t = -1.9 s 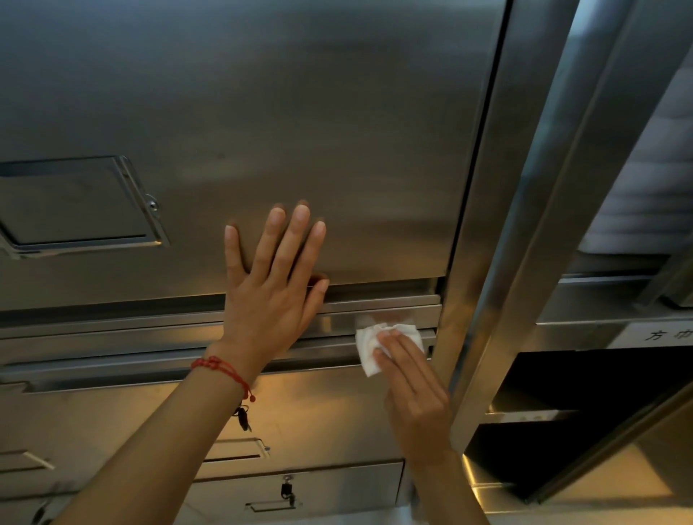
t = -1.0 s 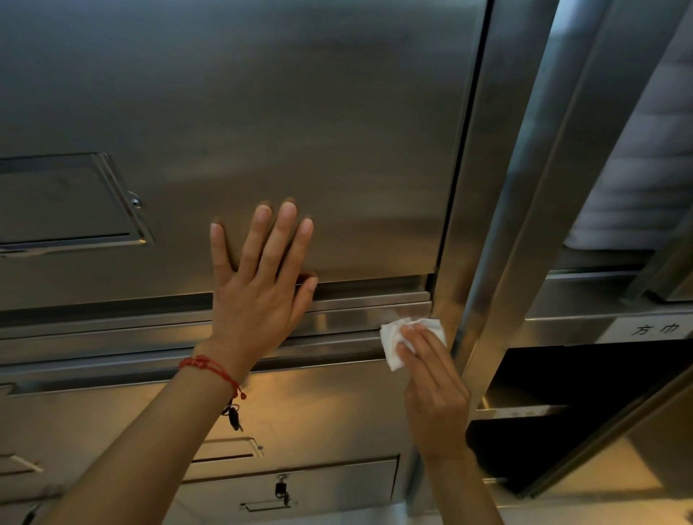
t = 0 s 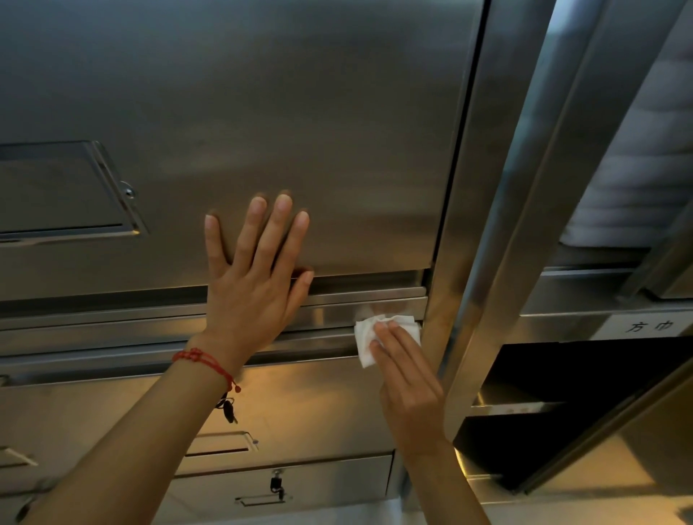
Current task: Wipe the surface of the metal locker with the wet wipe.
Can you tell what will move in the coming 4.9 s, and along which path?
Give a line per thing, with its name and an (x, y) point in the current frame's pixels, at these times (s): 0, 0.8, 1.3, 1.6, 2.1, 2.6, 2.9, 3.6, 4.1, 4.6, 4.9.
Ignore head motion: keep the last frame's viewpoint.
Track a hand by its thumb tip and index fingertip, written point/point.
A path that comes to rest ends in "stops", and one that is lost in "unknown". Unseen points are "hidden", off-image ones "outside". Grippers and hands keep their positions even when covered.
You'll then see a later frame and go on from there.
white wet wipe: (384, 336) (388, 335) (369, 337) (381, 337) (383, 335) (372, 337) (396, 336) (357, 337) (285, 344) (234, 348) (204, 350)
left hand: (312, 265)/(301, 210) (311, 265)/(299, 209) (312, 266)/(299, 210) (312, 267)/(300, 211) (312, 266)/(301, 211) (312, 267)/(300, 209) (313, 267)/(300, 211) (290, 280)/(276, 223) (201, 283)/(166, 224) (139, 284)/(92, 224) (101, 287)/(52, 228)
right hand: (381, 351)/(379, 336) (381, 358)/(379, 333) (365, 355)/(362, 335) (376, 357)/(376, 333) (376, 356)/(376, 334) (369, 358)/(366, 338) (380, 367)/(385, 338) (360, 356)/(348, 335) (293, 366)/(277, 341) (229, 373)/(226, 348) (203, 389)/(185, 355)

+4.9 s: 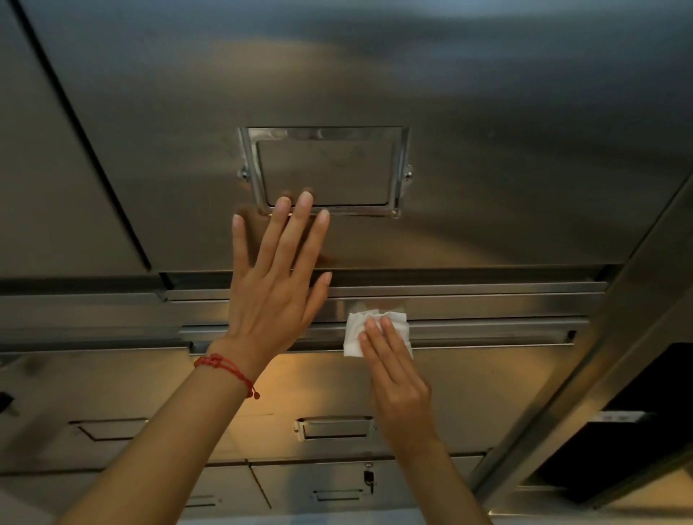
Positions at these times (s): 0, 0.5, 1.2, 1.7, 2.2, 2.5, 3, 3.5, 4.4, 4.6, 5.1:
white wet wipe: (376, 332) (305, 334) (259, 334) (237, 330) (200, 339) (184, 352) (94, 366) outside (74, 349) (61, 352) (122, 346)
left hand: (328, 264)/(318, 205) (266, 272)/(254, 217) (241, 276)/(224, 222) (211, 285)/(186, 228) (151, 312)/(124, 255) (110, 352)/(113, 320) outside/(34, 386) outside outside outside (2, 270)/outside
right hand: (370, 370)/(366, 335) (297, 358)/(298, 332) (241, 354)/(238, 335) (213, 355)/(202, 339) (205, 355)/(195, 340) (193, 380)/(184, 352) (109, 399)/(78, 370) outside (72, 376)/(78, 352) (35, 378)/(74, 355) (111, 368)/(124, 348)

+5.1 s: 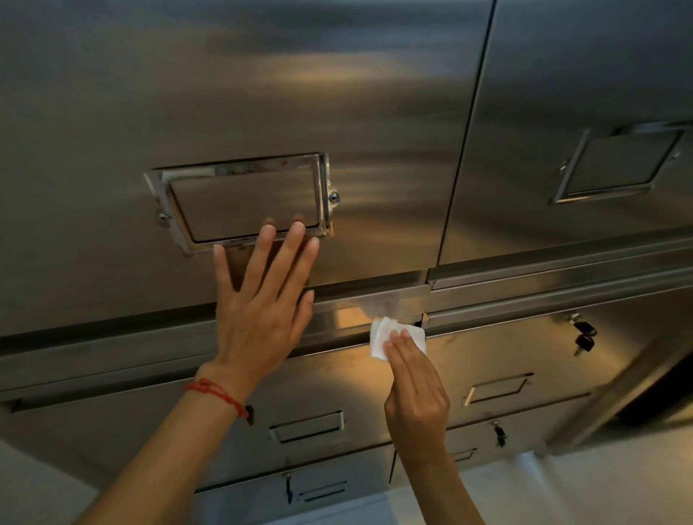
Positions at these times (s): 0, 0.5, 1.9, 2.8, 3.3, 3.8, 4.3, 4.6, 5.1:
white wet wipe: (395, 337) (386, 333) (394, 333) (406, 326) (395, 326) (376, 331) (398, 327) (377, 330) (366, 333)
left hand: (308, 281)/(307, 234) (312, 278)/(309, 232) (316, 280)/(312, 233) (319, 287)/(311, 231) stops
right hand: (400, 356)/(393, 339) (379, 350)/(379, 334) (395, 346)/(386, 330) (403, 340)/(404, 327) (384, 343)/(386, 328) (368, 346)/(368, 333) (391, 340)/(391, 328) (367, 344)/(369, 331) (360, 348)/(358, 333)

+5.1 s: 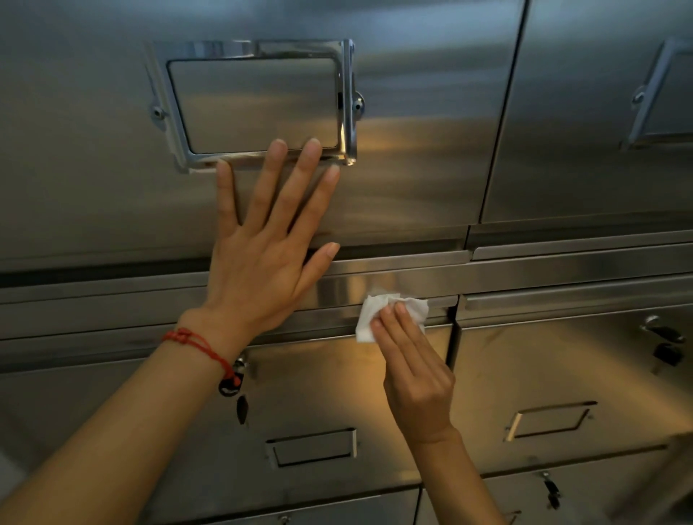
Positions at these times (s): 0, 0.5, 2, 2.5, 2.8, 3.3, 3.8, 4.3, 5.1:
white wet wipe: (389, 315) (362, 320) (346, 322) (362, 321) (362, 318) (353, 319) (352, 322) (377, 319) (337, 322)
left hand: (338, 235)/(327, 159) (273, 233)/(257, 163) (279, 240)/(261, 167) stops
right hand: (380, 335)/(379, 314) (353, 337)/(354, 317) (337, 340)/(336, 321) (354, 341)/(351, 319) (354, 338)/(354, 319) (345, 339)/(343, 320) (342, 340)/(342, 319) (370, 337)/(367, 316) (333, 340)/(329, 320)

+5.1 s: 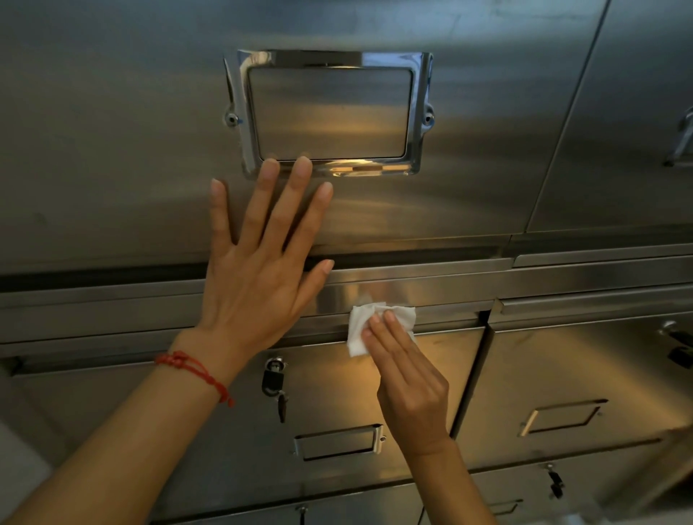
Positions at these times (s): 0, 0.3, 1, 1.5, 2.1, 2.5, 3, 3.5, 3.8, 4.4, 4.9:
white wet wipe: (379, 326) (363, 330) (305, 335) (323, 331) (329, 327) (331, 328) (282, 332) (217, 340) (237, 340) (197, 342) (194, 345)
left hand: (333, 251)/(321, 177) (297, 255)/(289, 185) (238, 248)/(220, 175) (244, 252)/(222, 175) (246, 250)/(223, 174) (245, 253)/(222, 176) (191, 248)/(174, 179) (113, 229)/(78, 157) (114, 232)/(78, 159) (118, 232)/(81, 161) (120, 232)/(84, 161)
right hand: (375, 343)/(371, 323) (362, 348)/(355, 331) (302, 353)/(296, 331) (316, 348)/(312, 328) (312, 348)/(315, 327) (318, 349)/(321, 327) (269, 357)/(270, 332) (211, 360)/(204, 340) (230, 363)/(222, 339) (191, 362)/(185, 342) (194, 362)/(183, 341)

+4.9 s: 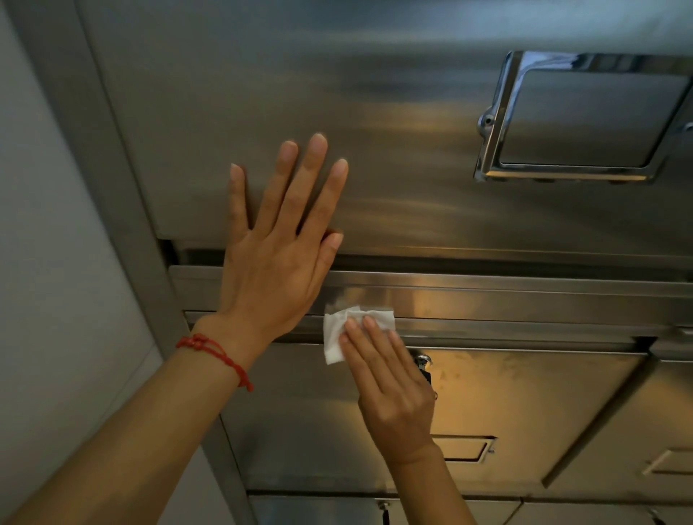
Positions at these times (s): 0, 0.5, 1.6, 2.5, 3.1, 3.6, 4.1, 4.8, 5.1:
white wet wipe: (357, 333) (354, 330) (290, 330) (316, 329) (384, 329) (435, 332) (496, 334) (572, 334) (597, 336)
left hand: (333, 221)/(328, 152) (328, 225)/(328, 156) (271, 216)/(257, 144) (308, 231)/(297, 159) (384, 248)/(389, 180) (407, 240)/(404, 170) stops
right hand: (357, 349)/(348, 329) (352, 349)/(345, 327) (291, 347)/(277, 324) (319, 344)/(303, 322) (387, 347)/(371, 324) (431, 352)/(428, 326) (486, 357)/(486, 330) (563, 363)/(564, 338) (585, 368)/(584, 340)

